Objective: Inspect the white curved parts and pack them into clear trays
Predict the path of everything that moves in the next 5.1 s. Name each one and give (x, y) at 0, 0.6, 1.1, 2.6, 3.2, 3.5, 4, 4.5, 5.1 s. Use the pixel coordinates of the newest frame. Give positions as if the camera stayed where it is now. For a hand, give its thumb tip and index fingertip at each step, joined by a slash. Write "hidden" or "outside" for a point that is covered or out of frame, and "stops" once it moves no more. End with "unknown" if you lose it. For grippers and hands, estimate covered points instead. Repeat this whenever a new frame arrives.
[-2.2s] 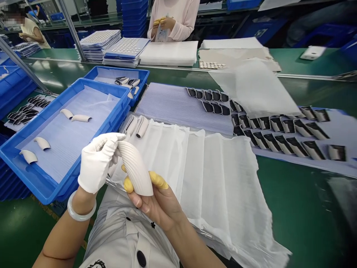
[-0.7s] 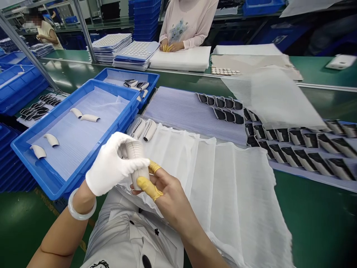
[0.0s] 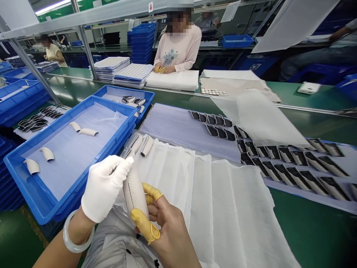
white curved ribbed part: (134, 192) (138, 190) (136, 194) (141, 196) (138, 192) (135, 188) (138, 190) (138, 182) (138, 171)
left hand: (128, 161)/(125, 175) (140, 183)/(136, 158) (125, 157)/(131, 168) (140, 160)/(134, 162) (129, 155)/(130, 161) (130, 158)/(132, 157) (135, 158)/(130, 162) (137, 159)/(130, 165) (137, 156)/(136, 157)
right hand: (127, 211)/(130, 185) (143, 197)/(128, 194) (146, 195)/(129, 206) (145, 193)/(132, 199) (146, 191)/(130, 200) (144, 196)/(133, 187) (149, 189)/(140, 186) (157, 185)/(148, 192) (138, 189)/(144, 183)

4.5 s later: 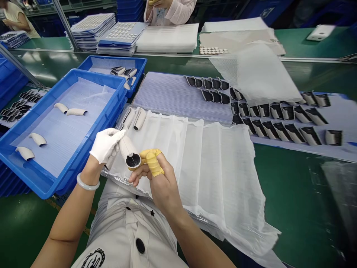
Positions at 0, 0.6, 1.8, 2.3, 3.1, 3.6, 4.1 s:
white curved ribbed part: (129, 151) (132, 143) (126, 141) (106, 135) (106, 135) (106, 135) hidden
white curved shell piece: (25, 153) (25, 153) hidden (27, 152) (24, 142) (54, 142) hidden
white curved shell piece: (38, 139) (38, 139) (38, 139) (38, 139) (58, 130) (73, 131) (71, 122)
left hand: (128, 130)/(122, 138) (130, 130)/(129, 131) (41, 139)/(48, 138) (34, 153)/(37, 148) (26, 141)/(29, 145) (56, 140)/(59, 143) unknown
right hand: (147, 150)/(140, 159) (133, 159)/(138, 154) (126, 141)/(127, 141) (71, 131)/(70, 130) (69, 135)/(70, 130) (84, 135)/(82, 129) (80, 130)/(82, 125)

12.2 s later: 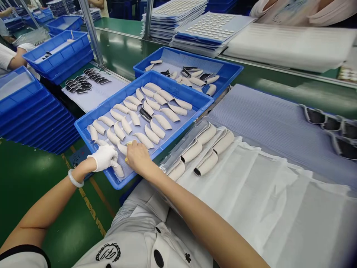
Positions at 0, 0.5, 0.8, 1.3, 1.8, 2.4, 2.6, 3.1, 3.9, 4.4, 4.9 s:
white curved ribbed part: (117, 169) (159, 169) (201, 181) (261, 196) (301, 216) hidden (353, 253) (322, 232) (311, 230) (263, 209) (234, 199)
left hand: (115, 164)/(113, 162) (147, 152)/(146, 160) (172, 159)/(172, 166) (211, 168)/(194, 132) (227, 177)/(206, 140) (227, 153)/(222, 152) (224, 153)/(218, 152) (221, 154)/(211, 151) (234, 163)/(223, 160) (231, 163)/(213, 160) (220, 164)/(203, 166)
right hand: (128, 155)/(129, 149) (155, 177)/(148, 157) (181, 185)/(166, 161) (225, 197)/(199, 172) (261, 203)/(222, 201) (260, 214)/(220, 203) (255, 214)/(216, 199) (246, 206)/(221, 204) (231, 199)/(216, 200) (240, 195)/(196, 188) (198, 198)/(189, 175)

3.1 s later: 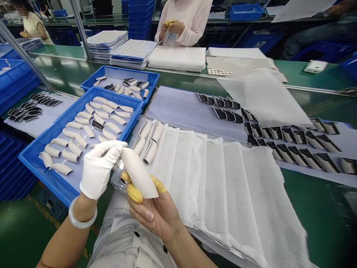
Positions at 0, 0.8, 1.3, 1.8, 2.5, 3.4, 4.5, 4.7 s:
white curved ribbed part: (139, 173) (139, 174) (129, 172) (124, 173) (123, 168) (125, 173) (132, 171) (133, 170)
left hand: (120, 144)/(123, 143) (125, 148)/(127, 147) (132, 148)/(127, 149) (132, 151)/(125, 156) (129, 152)/(124, 146) (118, 144)/(122, 153) (139, 167)/(135, 143) (140, 185)/(137, 141)
right hand: (144, 174)/(128, 180) (142, 173)/(127, 179) (143, 168)/(123, 175) (123, 182)/(121, 167) (127, 181)/(122, 165) (138, 181)/(122, 181) (144, 171)/(129, 185) (145, 172)/(132, 187)

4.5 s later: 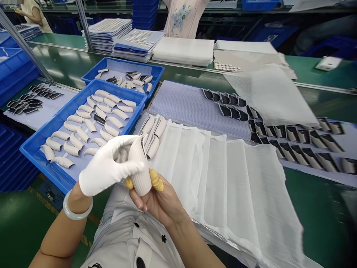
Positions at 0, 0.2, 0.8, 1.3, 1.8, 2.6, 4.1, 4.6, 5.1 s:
white curved ribbed part: hidden (139, 165) (141, 172) (147, 162) (160, 168) (172, 166) (149, 165) (138, 161) (138, 161)
left hand: (144, 162)/(140, 137) (145, 179)/(142, 135) (138, 142)/(132, 143) (134, 144)/(133, 139) (144, 138)/(138, 139) (146, 139)/(138, 143) (143, 148)/(145, 148) (95, 151)/(94, 148) (93, 153)/(93, 155)
right hand: (149, 166)/(133, 179) (150, 167)/(137, 181) (133, 171)/(127, 173) (151, 162)/(135, 168) (147, 168)/(141, 169) (153, 168)/(158, 169) (148, 178)/(141, 179) (113, 151)/(112, 153) (141, 144)/(141, 143)

